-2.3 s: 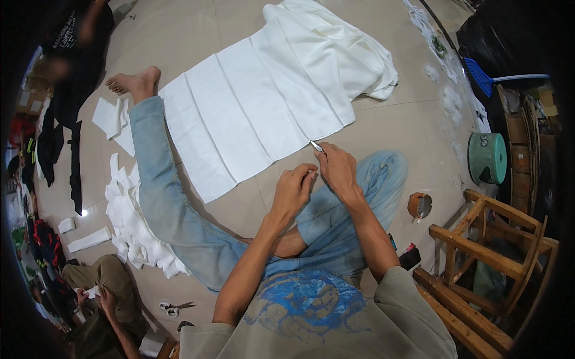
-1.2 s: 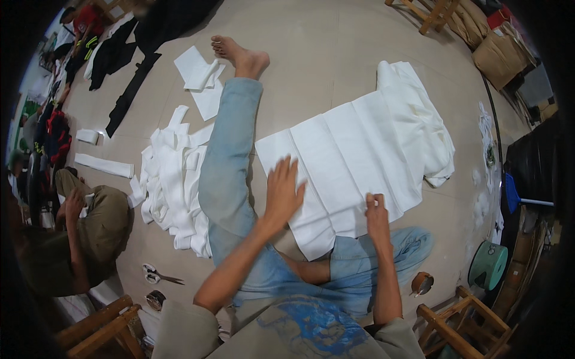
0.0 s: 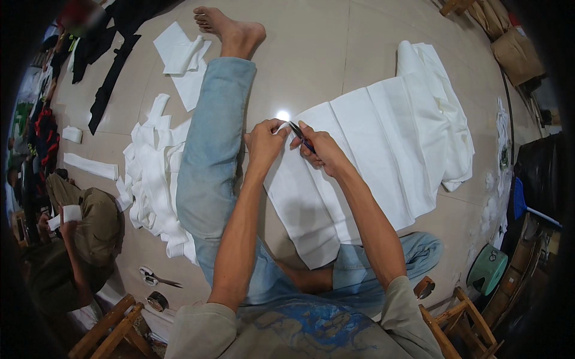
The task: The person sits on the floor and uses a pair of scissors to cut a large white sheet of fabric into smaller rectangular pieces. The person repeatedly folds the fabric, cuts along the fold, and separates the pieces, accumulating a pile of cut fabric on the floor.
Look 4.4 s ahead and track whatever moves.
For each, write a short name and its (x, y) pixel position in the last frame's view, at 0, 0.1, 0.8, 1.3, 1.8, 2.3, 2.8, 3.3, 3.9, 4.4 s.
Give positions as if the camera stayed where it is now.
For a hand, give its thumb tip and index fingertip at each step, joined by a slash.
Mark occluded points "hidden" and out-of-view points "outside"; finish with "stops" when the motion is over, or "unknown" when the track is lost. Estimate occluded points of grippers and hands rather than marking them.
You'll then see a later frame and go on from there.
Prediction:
large white fabric sheet: (373, 157) (373, 157) (373, 157) (376, 146) (381, 139) (383, 136) (384, 141) (373, 151) stops
red and blue thread snips: (303, 137) (303, 138) (302, 138) (355, 132) (346, 115) (345, 113) (360, 117) (330, 161) (307, 114) (368, 211)
left hand: (287, 129)/(283, 127) (287, 129)/(283, 126) (288, 132)/(283, 128) (319, 119)/(311, 106) (327, 107)/(324, 106) (328, 109)/(322, 104) (323, 117)/(316, 106) (280, 126)/(276, 121) (283, 125)/(279, 122) (301, 133)/(287, 129)
right hand: (303, 122)/(296, 148) (303, 122)/(297, 148) (299, 123)/(299, 144) (360, 116)/(338, 135) (341, 102)/(336, 126) (340, 100)/(338, 123) (364, 104)/(348, 122) (316, 159)/(323, 144) (300, 117)/(301, 120) (355, 207)/(372, 198)

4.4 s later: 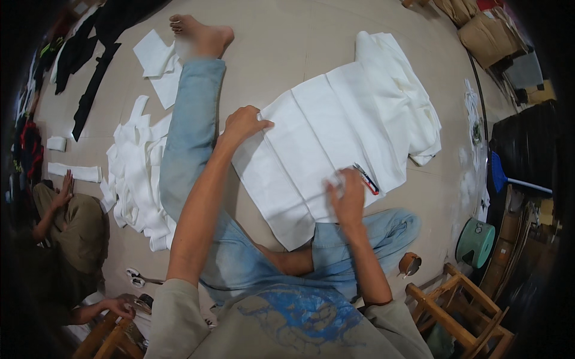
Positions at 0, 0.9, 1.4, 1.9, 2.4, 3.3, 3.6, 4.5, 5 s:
large white fabric sheet: (337, 135) (333, 130) (334, 125) (333, 125) (337, 131) (332, 131) (327, 128) (328, 116) (330, 123)
red and blue thread snips: (367, 180) (367, 180) (367, 180) (367, 180) (367, 180) (367, 180) (367, 180) (367, 180) (381, 163)
left hand: (269, 120)/(256, 118) (263, 98)/(257, 87) (285, 82)/(272, 80) (275, 63)/(267, 69) (298, 155)/(316, 149) (283, 174)/(304, 167) (286, 174)/(296, 170) (282, 191)/(251, 164) (296, 165)/(277, 133)
right hand: (325, 183)/(340, 173) (299, 206)/(306, 203) (309, 173)/(319, 179) (310, 190)/(321, 199) (321, 213)/(335, 213) (305, 211)/(319, 208) (306, 208)/(314, 210) (328, 154)/(341, 137) (353, 156)/(357, 145)

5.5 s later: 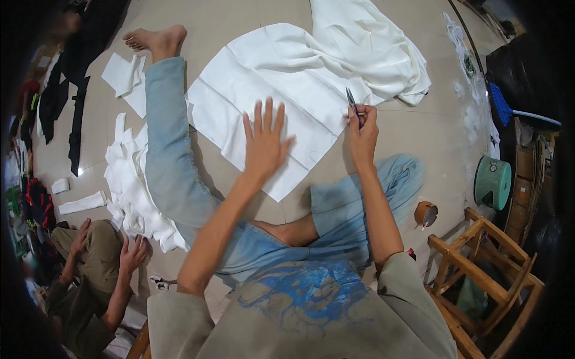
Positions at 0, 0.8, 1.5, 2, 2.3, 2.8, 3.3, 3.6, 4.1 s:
red and blue thread snips: (355, 109) (335, 160) (335, 155) (340, 182) (324, 193) (317, 190) stops
left hand: (293, 139)/(282, 105) (297, 183)/(311, 188) (301, 172)/(305, 177) (300, 175)/(305, 180) stops
right hand: (348, 114)/(352, 113) (318, 161)/(324, 170) (316, 157)/(326, 150) (342, 172)/(328, 183) (326, 182)/(316, 201) (318, 178)/(315, 199) unknown

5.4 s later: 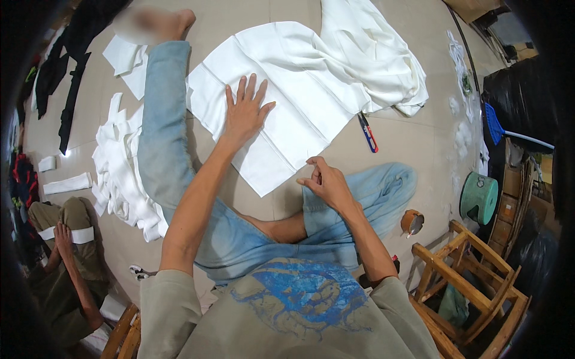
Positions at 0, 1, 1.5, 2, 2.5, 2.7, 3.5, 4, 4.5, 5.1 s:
large white fabric sheet: (301, 83) (303, 80) (303, 79) (303, 78) (304, 77) (306, 74) (306, 78) (303, 75) (298, 70) (308, 82)
right hand: (306, 178)/(311, 169) (304, 177)/(310, 183) (337, 236)/(343, 238) (332, 178)/(347, 169) (312, 179)/(310, 186) (323, 159)/(314, 163) (329, 190)/(339, 184) (325, 168)/(313, 177) (346, 174)/(340, 189) (305, 185)/(316, 179)

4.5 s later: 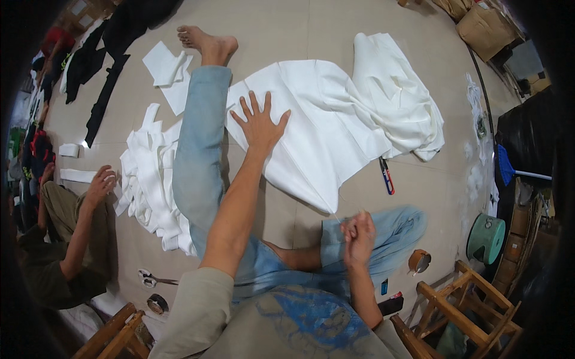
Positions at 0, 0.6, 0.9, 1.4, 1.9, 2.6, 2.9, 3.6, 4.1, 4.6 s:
large white fabric sheet: (328, 112) (336, 125) (330, 121) (331, 119) (330, 122) (332, 121) stops
left hand: (287, 114)/(266, 94) (300, 134)/(279, 109) (289, 135)/(269, 113) (290, 132)/(269, 109) (293, 136)/(271, 114) (306, 159)/(290, 134) (292, 140)/(279, 119) (312, 166)/(301, 140) (311, 166)/(300, 142) (310, 164)/(295, 137)
right hand: (363, 213)/(357, 226) (325, 220)/(336, 215) (329, 223)/(328, 227) (359, 203)/(353, 214) (362, 252)/(365, 252) (358, 196)/(343, 205) (353, 212)/(344, 225) (350, 228)/(347, 243) (354, 260)/(359, 263) (337, 203)/(331, 209)

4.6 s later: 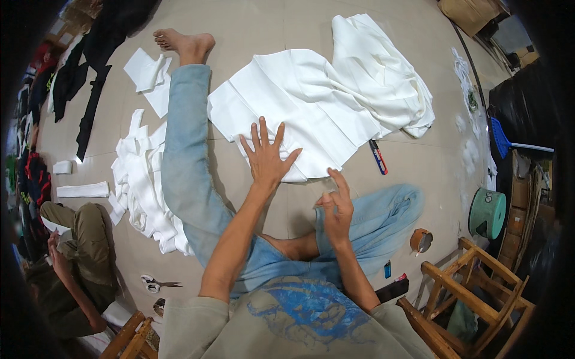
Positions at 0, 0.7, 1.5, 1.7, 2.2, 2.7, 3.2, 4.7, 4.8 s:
left hand: (299, 150)/(282, 124) (296, 146)/(279, 123) (294, 145)/(269, 117) (294, 141)/(268, 115) (296, 142)/(270, 118) (293, 139)/(266, 116) (291, 137)/(267, 113) (288, 138)/(260, 111) (288, 137)/(260, 110)
right hand: (329, 186)/(323, 193) (383, 251)/(378, 266) (342, 178)/(330, 194) (347, 179)/(337, 195) (376, 261)/(371, 275) (318, 202)/(324, 209) (341, 189)/(333, 205) (333, 175)/(324, 193) (337, 176)/(328, 194)

